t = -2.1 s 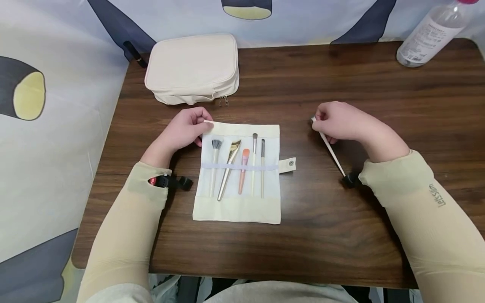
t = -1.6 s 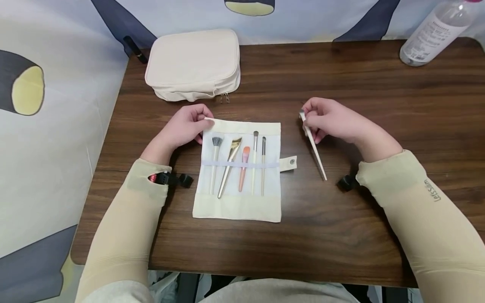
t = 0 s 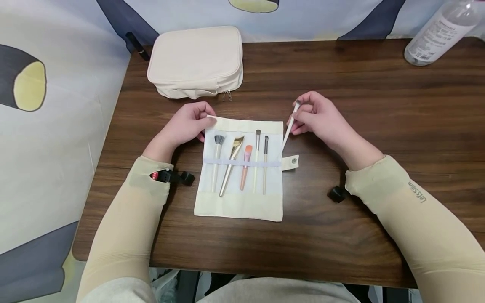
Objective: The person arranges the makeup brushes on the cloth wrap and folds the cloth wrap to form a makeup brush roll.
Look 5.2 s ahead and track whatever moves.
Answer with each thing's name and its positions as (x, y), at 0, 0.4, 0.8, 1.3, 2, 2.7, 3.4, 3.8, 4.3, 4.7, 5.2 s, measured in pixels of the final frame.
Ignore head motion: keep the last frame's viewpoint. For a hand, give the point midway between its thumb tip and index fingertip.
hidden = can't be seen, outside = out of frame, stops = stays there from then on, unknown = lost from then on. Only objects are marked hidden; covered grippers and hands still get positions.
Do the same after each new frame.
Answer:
cream cloth brush wrap: (241, 167) (241, 167) (241, 166) (240, 166) (241, 167) (247, 165) (265, 158) (268, 157) (273, 162) (297, 171) (299, 173)
white-handled makeup brush: (288, 133) (282, 143) (277, 150) (276, 158) (273, 161) (278, 156) (291, 138) (291, 133) (287, 126) (301, 136) (301, 140)
thin dark-tipped makeup brush: (265, 164) (265, 164) (265, 164) (265, 164) (265, 164) (270, 159) (283, 144) (285, 140) (283, 136) (299, 145) (299, 147)
left hand: (207, 120) (208, 120) (208, 120) (208, 120) (208, 119) (208, 120) (211, 125) (211, 129) (209, 141) (227, 176) (236, 182)
right hand: (288, 110) (280, 121) (275, 126) (271, 134) (273, 142) (286, 153) (298, 130) (300, 118) (287, 156) (308, 189) (308, 196)

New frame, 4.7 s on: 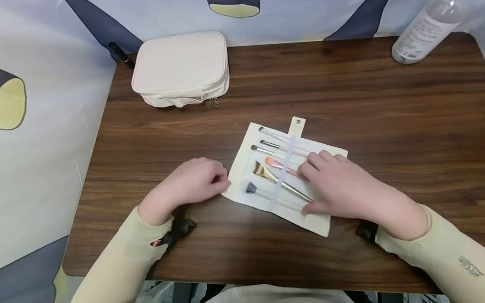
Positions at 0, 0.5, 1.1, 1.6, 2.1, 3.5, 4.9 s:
cream cloth brush wrap: (285, 177) (287, 179) (288, 177) (287, 166) (284, 166) (281, 166) (276, 162)
white-handled makeup brush: (288, 141) (288, 145) (288, 146) (288, 140) (283, 146) (277, 148) hidden
thin dark-tipped makeup brush: (286, 150) (287, 152) (286, 152) (286, 148) (281, 154) (275, 155) hidden
left hand: (215, 184) (224, 190) (226, 183) (223, 173) (223, 169) (259, 195) (252, 157)
right hand: (297, 195) (297, 201) (299, 205) (304, 193) (317, 177) (314, 177) (293, 161)

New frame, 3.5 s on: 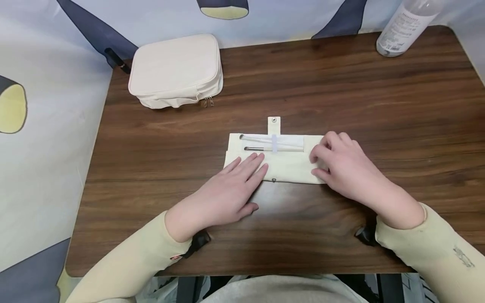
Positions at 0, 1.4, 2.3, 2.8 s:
left hand: (256, 187) (248, 151) (264, 177) unknown
right hand: (308, 168) (288, 153) (288, 142) (265, 137)

